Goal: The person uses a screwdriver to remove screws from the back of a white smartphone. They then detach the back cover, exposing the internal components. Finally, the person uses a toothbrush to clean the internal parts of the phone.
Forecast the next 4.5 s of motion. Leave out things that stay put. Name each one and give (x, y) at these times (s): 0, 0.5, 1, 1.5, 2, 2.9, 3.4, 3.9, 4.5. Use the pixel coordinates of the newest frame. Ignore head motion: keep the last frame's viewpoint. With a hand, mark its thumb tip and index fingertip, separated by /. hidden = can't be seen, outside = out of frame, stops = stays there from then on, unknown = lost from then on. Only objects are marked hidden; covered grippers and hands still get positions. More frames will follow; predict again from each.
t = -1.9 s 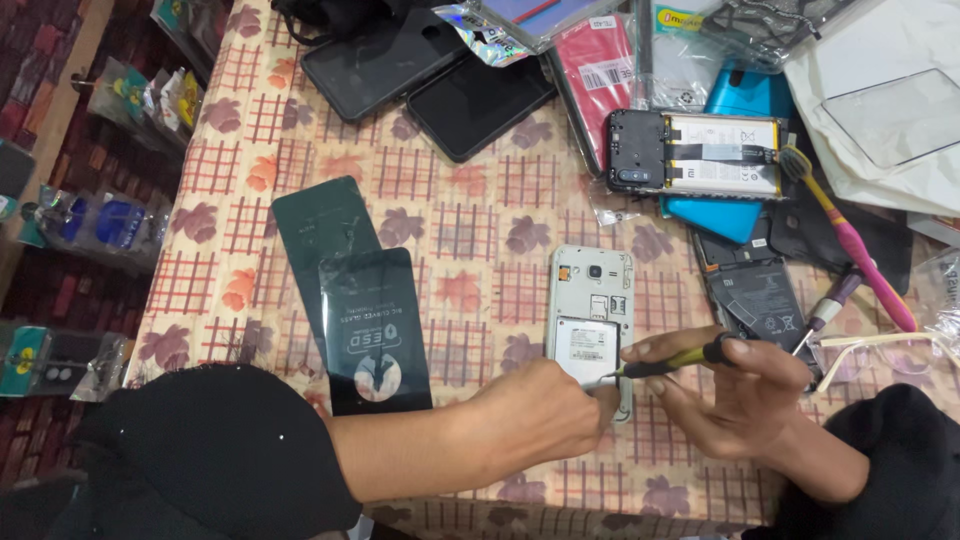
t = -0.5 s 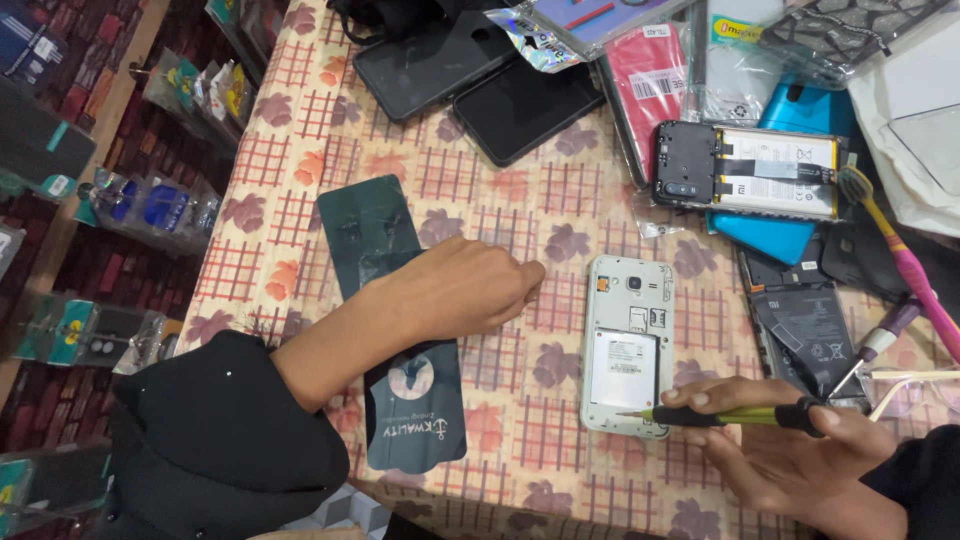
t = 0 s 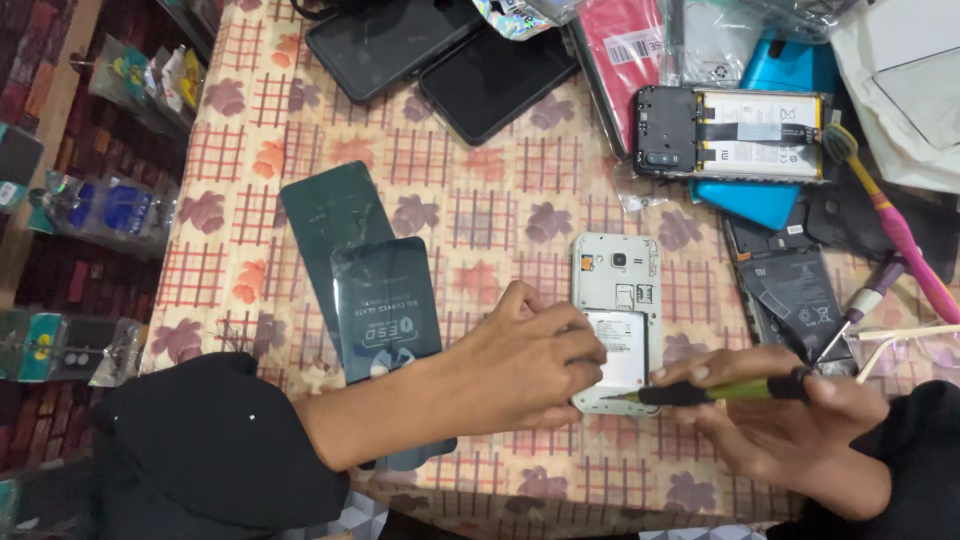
green and black screwdriver: (717, 391) (687, 406) (657, 423) (654, 437) (664, 402) (663, 428) (660, 429) (670, 414) (661, 422)
left hand: (566, 424)/(584, 378) (569, 397)/(574, 383) (563, 389)/(572, 383) (559, 389)/(570, 379) (583, 423)/(579, 387) (575, 409)/(575, 389) (572, 407)/(580, 383) (559, 408)/(577, 386) (576, 421)/(577, 389)
right hand: (699, 409)/(790, 384) (718, 435)/(680, 403) (645, 450)/(695, 435) (664, 460)/(641, 415) (631, 444)/(728, 408) (673, 446)/(683, 422) (649, 460)/(711, 450) (672, 428)/(745, 418) (619, 440)/(719, 414)

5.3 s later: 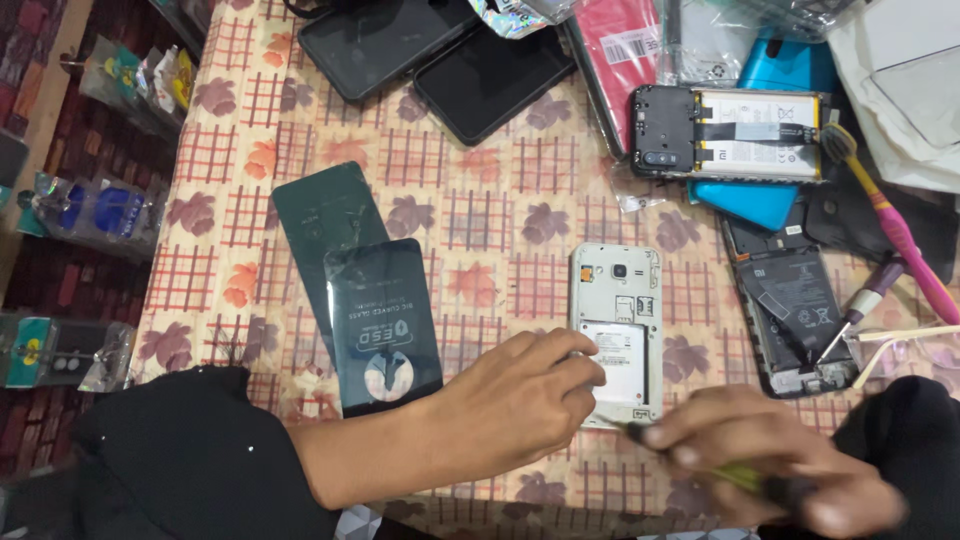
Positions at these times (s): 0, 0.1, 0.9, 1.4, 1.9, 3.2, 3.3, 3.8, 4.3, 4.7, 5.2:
green and black screwdriver: (717, 467) (785, 459) (707, 366) (709, 353) (709, 356) (700, 368) (702, 369) (699, 376) stops
left hand: (565, 420)/(571, 400) (555, 416)/(569, 397) (587, 424)/(590, 394) (590, 450)/(574, 419) (579, 402)/(577, 382) (592, 429)/(580, 418) (568, 422)/(605, 396) (604, 430)/(620, 398) (599, 437)/(629, 411) (607, 433)/(620, 415) (593, 424)/(611, 404)
right hand: (802, 498)/(713, 461) (798, 471)/(754, 425) (680, 373)/(769, 370) (673, 366)/(776, 361) (685, 361)/(766, 364) (678, 376)/(759, 371) (677, 377)/(755, 375) (676, 378)/(751, 375) (676, 377)/(748, 383) (674, 379)/(760, 386) (669, 383)/(741, 395)

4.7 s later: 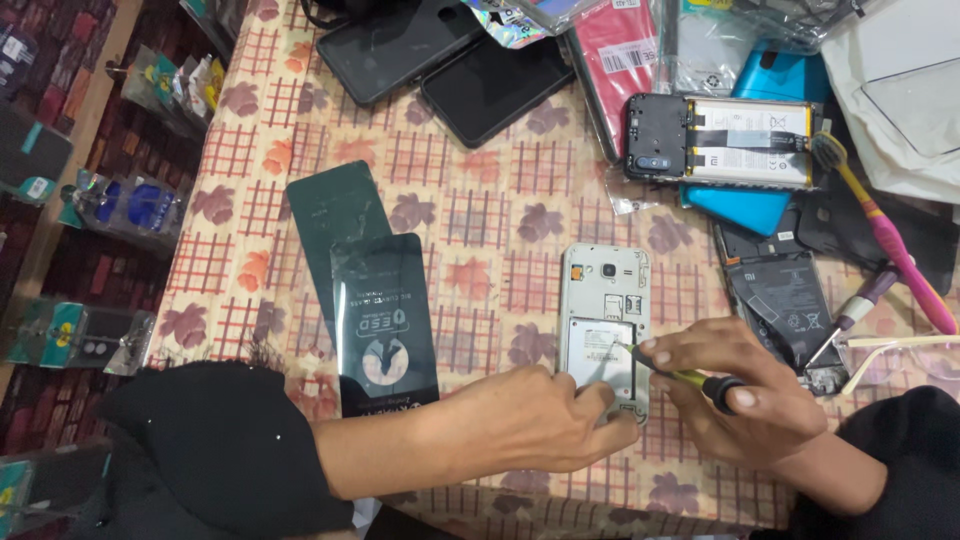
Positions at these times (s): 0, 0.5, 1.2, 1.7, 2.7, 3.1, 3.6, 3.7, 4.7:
green and black screwdriver: (679, 372) (679, 375) (678, 369) (678, 310) (674, 334) (658, 381) (723, 354) (722, 357) (700, 355)
white smartphone with open back: (603, 333) (603, 333) (603, 333) (603, 333) (603, 333) (605, 381) (609, 390) stops
left hand: (592, 427)/(606, 409) (579, 417)/(597, 398) (595, 410)/(620, 389) (590, 417)/(607, 398) (479, 275)/(518, 247) (561, 341)/(590, 324) (568, 400)/(594, 372) (562, 405)/(594, 373) (556, 416)/(593, 376)
right hand: (659, 375)/(734, 378) (655, 378)/(715, 387) (659, 386)/(717, 368) (663, 331)/(726, 257) (643, 373)/(722, 292) (643, 422)/(705, 318) (696, 378)/(758, 329) (704, 390)/(718, 336) (690, 379)/(777, 346)

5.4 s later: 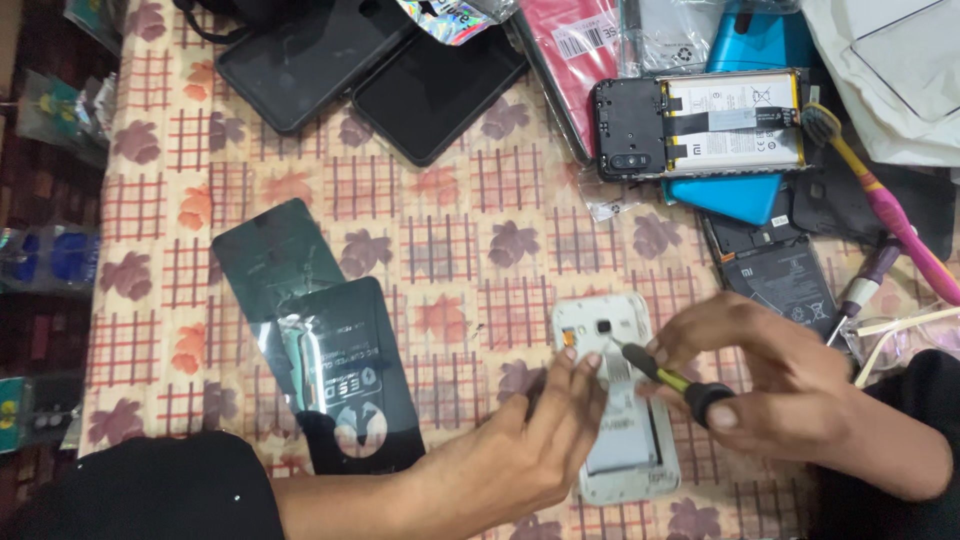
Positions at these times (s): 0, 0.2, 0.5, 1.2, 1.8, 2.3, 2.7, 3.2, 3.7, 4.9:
green and black screwdriver: (669, 378) (686, 360) (681, 383) (696, 395) (703, 408) (705, 401) (708, 411) (708, 402) (716, 447) (728, 405)
white smartphone with open back: (615, 397) (613, 394) (609, 419) (607, 430) (607, 430) (607, 430) (607, 430) (607, 430) (607, 430) (601, 420)
left hand: (564, 442)/(588, 377) (563, 445)/(585, 377) (557, 452)/(570, 401) (543, 467)/(577, 408) (544, 463)/(575, 406) (541, 462)/(578, 405) (547, 465)/(571, 407) (543, 459)/(574, 405) (546, 459)/(571, 405) (533, 456)/(564, 405)
right hand: (654, 418)/(707, 394) (668, 392)/(729, 364) (669, 405)/(708, 366) (677, 429)/(724, 382) (683, 450)/(771, 423) (694, 457)/(706, 397) (777, 437)/(668, 408) (740, 453)/(688, 402) (814, 495)/(694, 422) (663, 400)/(698, 410)

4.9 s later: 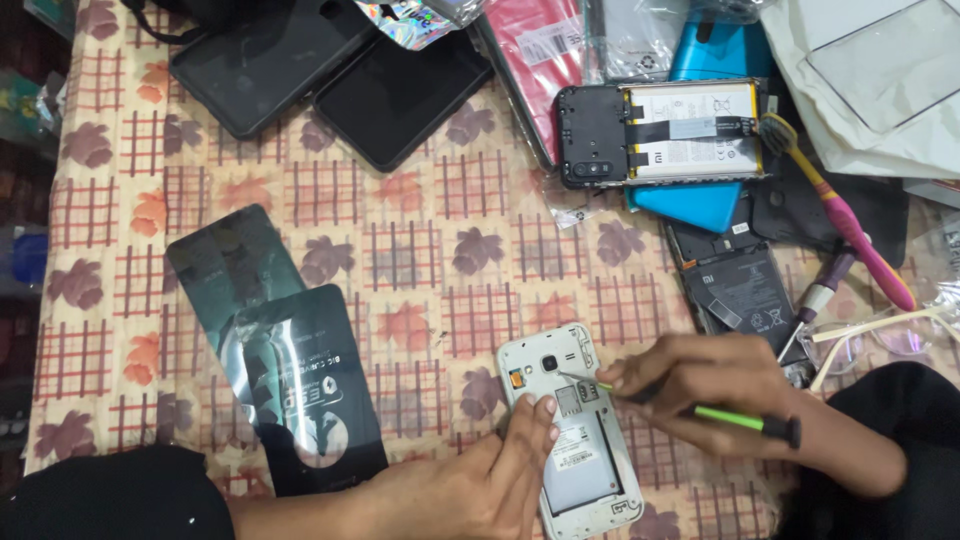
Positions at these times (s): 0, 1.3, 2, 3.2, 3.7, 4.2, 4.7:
green and black screwdriver: (690, 409) (616, 452) (611, 478) (586, 503) (617, 490) (676, 423) (677, 383)
white smartphone with open back: (570, 430) (548, 447) stops
left hand: (504, 470)/(533, 417) (527, 425)/(546, 379) (511, 413)/(543, 373) (515, 402)/(542, 375) (521, 407)/(543, 377) (522, 402)/(544, 372) (528, 414)/(547, 376)
right hand: (629, 407)/(662, 416) (594, 447)/(580, 429) (605, 461)/(569, 456) (607, 484)/(568, 479) (634, 506)/(598, 485) (631, 439)/(640, 422) (632, 404)/(644, 385)

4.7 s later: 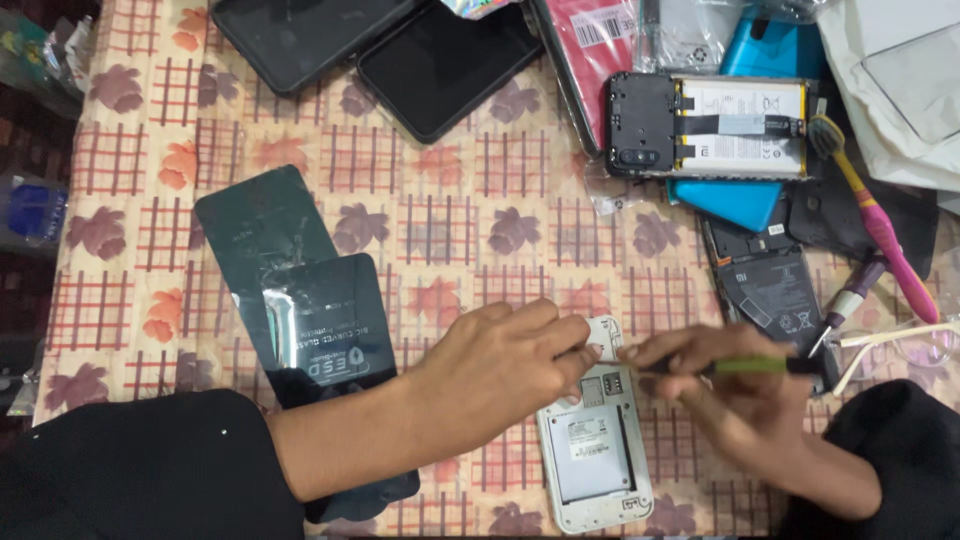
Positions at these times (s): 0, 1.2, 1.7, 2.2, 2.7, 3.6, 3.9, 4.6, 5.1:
green and black screwdriver: (711, 366) (787, 292) (756, 293) (741, 279) (751, 280) (731, 285) (730, 281) (730, 293) (739, 313)
left hand: (560, 386)/(582, 351) (568, 386)/(545, 368) (584, 369)/(574, 350) (562, 360)/(556, 357) (567, 368)/(572, 344) (583, 357)/(569, 353) (594, 359)/(579, 349) (467, 269)/(465, 259) (540, 357)/(557, 306)
right hand: (663, 384)/(677, 366) (764, 301)/(775, 283) (729, 295)/(742, 276) (729, 278)/(737, 259) (725, 279)/(738, 262) (703, 285)/(717, 265) (708, 281)/(722, 260) (705, 296)/(718, 273) (694, 315)/(750, 278)

